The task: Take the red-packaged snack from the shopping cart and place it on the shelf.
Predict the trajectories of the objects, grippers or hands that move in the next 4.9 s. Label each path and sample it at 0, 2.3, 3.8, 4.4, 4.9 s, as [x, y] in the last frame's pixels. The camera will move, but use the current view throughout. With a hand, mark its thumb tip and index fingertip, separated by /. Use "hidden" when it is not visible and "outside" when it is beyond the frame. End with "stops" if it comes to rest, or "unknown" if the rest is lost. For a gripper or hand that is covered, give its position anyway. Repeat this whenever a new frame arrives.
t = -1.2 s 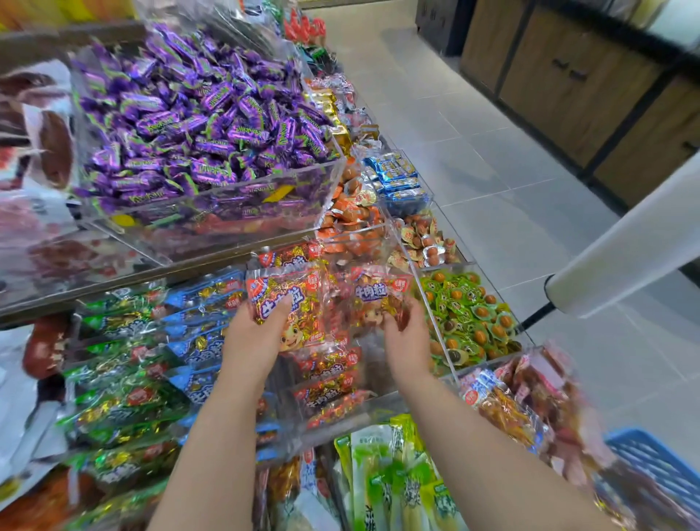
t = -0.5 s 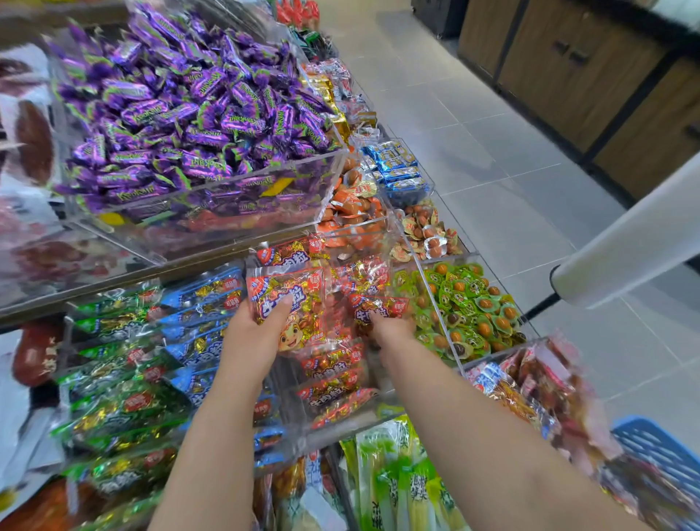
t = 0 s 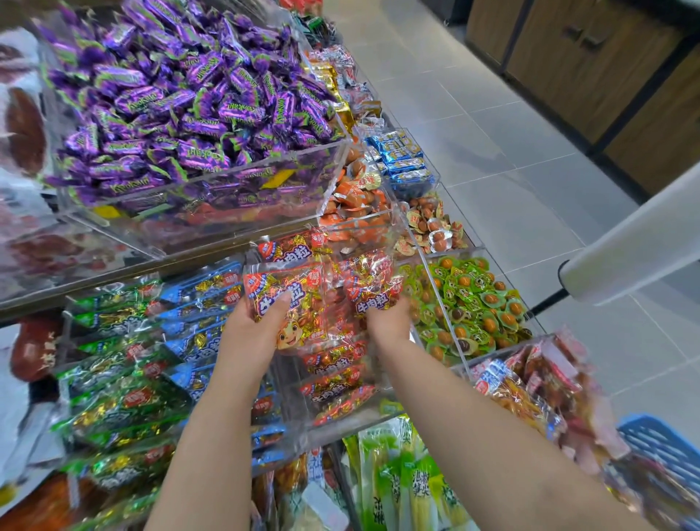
red beef snack packet: [285, 304] [379, 305] [374, 308] stops
left hand: [282, 285]/[252, 283] [274, 331]/[244, 294] [276, 329]/[244, 289] outside outside
right hand: [371, 309]/[397, 296] [370, 324]/[415, 310] [384, 313]/[382, 319] outside outside

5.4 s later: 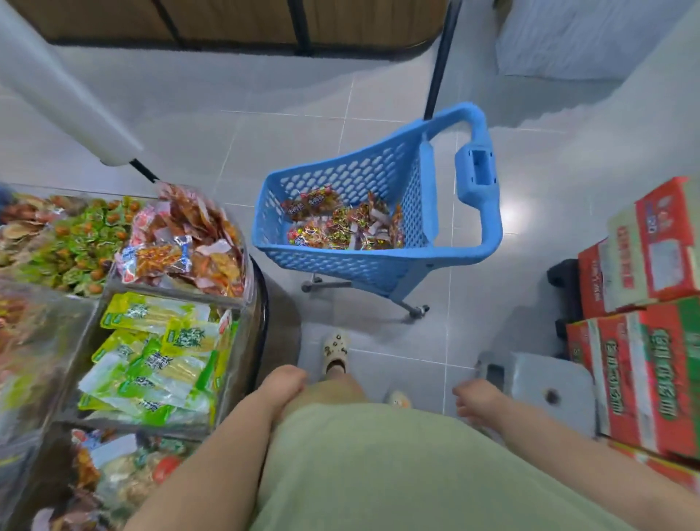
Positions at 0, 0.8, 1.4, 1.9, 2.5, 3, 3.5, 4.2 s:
red beef snack packet: [310, 234] [310, 234] [310, 234] [309, 224] [308, 227] [319, 218] [309, 235] [300, 228]
red beef snack packet: hidden hidden [363, 200] [363, 200] [368, 211] [324, 197] [318, 221] [306, 214]
red beef snack packet: hidden hidden hidden hidden hidden [360, 187] [368, 208] [363, 210]
left hand: [304, 379]/[307, 394] [273, 234]/[274, 233] [278, 227]/[282, 225] [302, 212]/[294, 227] [311, 217]/[308, 224] [307, 186]/[328, 202] [314, 216]/[311, 228] [304, 213]/[302, 216]
right hand: [456, 390]/[457, 390] [363, 216]/[358, 214] [317, 229]/[327, 229] [315, 224]/[317, 231] [371, 214]/[386, 206] [341, 217]/[332, 199] [368, 213]/[387, 215] [362, 211]/[377, 219]

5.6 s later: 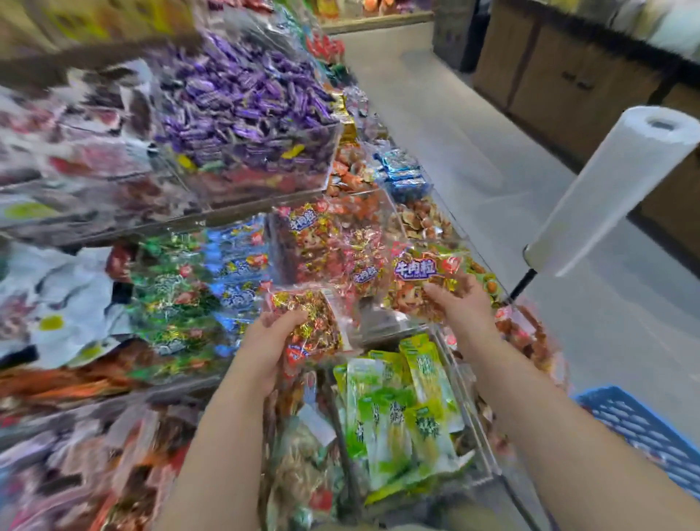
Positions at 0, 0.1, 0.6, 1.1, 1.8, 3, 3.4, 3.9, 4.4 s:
red beef snack packet: [303, 345] [294, 332] hidden hidden hidden [319, 280] [305, 282] [310, 279] [296, 279]
red beef snack packet: [311, 321] [302, 309] [303, 268] [308, 273] [309, 271] [357, 224] [338, 269] [360, 271] [366, 277]
red beef snack packet: [423, 279] [411, 264] [368, 276] [367, 272] [361, 274] [363, 263] hidden hidden hidden
left hand: [307, 315]/[298, 322] [296, 301]/[284, 309] [302, 252]/[286, 261] [303, 264]/[294, 265] [305, 265]/[300, 265] [294, 234]/[299, 265] [329, 263]/[317, 256] [322, 253]/[308, 254] [304, 260]/[296, 260]
right hand: [422, 286]/[443, 274] [411, 271]/[430, 254] [371, 286]/[386, 272] [380, 270]/[396, 259] [369, 253]/[360, 272] [367, 234]/[377, 229] [350, 310]/[352, 298] [359, 288]/[358, 251] [394, 288]/[382, 266]

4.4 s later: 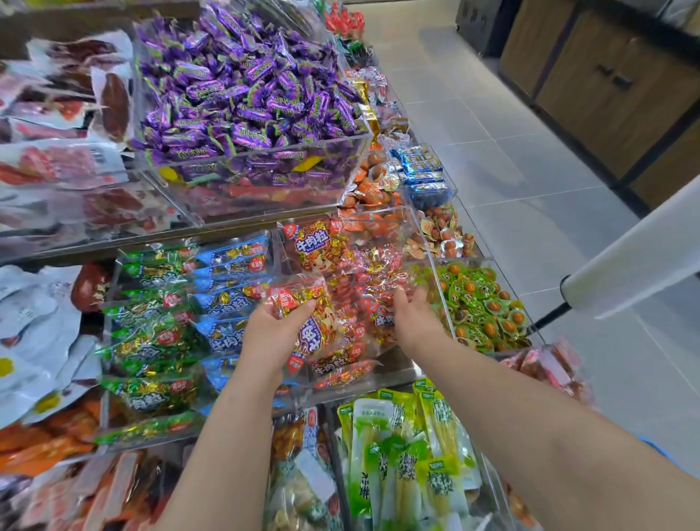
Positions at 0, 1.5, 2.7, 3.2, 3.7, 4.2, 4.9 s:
red beef snack packet: [303, 322] [315, 329] [364, 287] [381, 314] [383, 316] [377, 324] [376, 327]
left hand: [313, 299]/[304, 297] [325, 300]/[310, 295] [344, 314]/[337, 297] [385, 335]/[379, 309] [300, 326]/[269, 276] [292, 327]/[271, 285] [293, 328]/[269, 285]
right hand: [415, 325]/[401, 297] [361, 306]/[394, 317] [382, 312]/[396, 299] [386, 339]/[372, 285] [403, 318]/[383, 297] [399, 338]/[367, 292] [400, 330]/[365, 284]

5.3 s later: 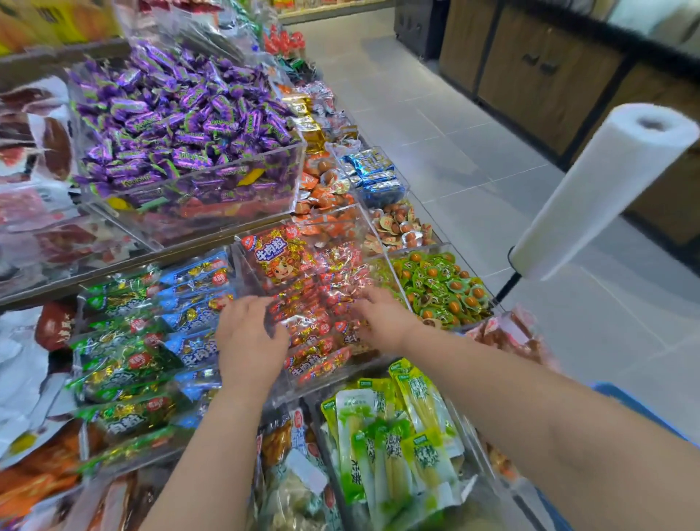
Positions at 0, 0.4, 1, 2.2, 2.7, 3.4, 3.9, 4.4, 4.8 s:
red beef snack packet: hidden hidden outside outside outside [651, 522] [578, 475] [606, 473] hidden
red beef snack packet: hidden hidden hidden outside outside outside outside [699, 498] [637, 475]
left hand: [277, 324]/[268, 303] [433, 427]/[440, 427] outside [634, 466]/[620, 466] [604, 486]/[590, 488] outside/[670, 514] [622, 467]/[578, 451] [676, 473]/[637, 480] [628, 475]/[587, 455]
right hand: [361, 327]/[350, 301] [486, 442]/[481, 436] outside outside outside outside outside [692, 515]/[677, 514] [652, 499]/[661, 528]

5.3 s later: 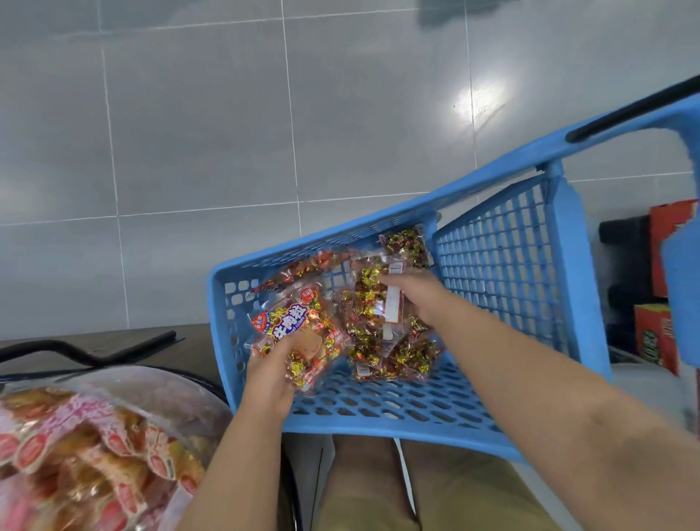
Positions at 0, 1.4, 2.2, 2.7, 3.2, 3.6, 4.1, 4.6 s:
red beef snack packet: [300, 333] hidden hidden hidden hidden hidden hidden outside
red beef snack packet: [374, 290] outside outside outside outside outside hidden hidden
left hand: [304, 333]/[294, 327] outside outside unknown

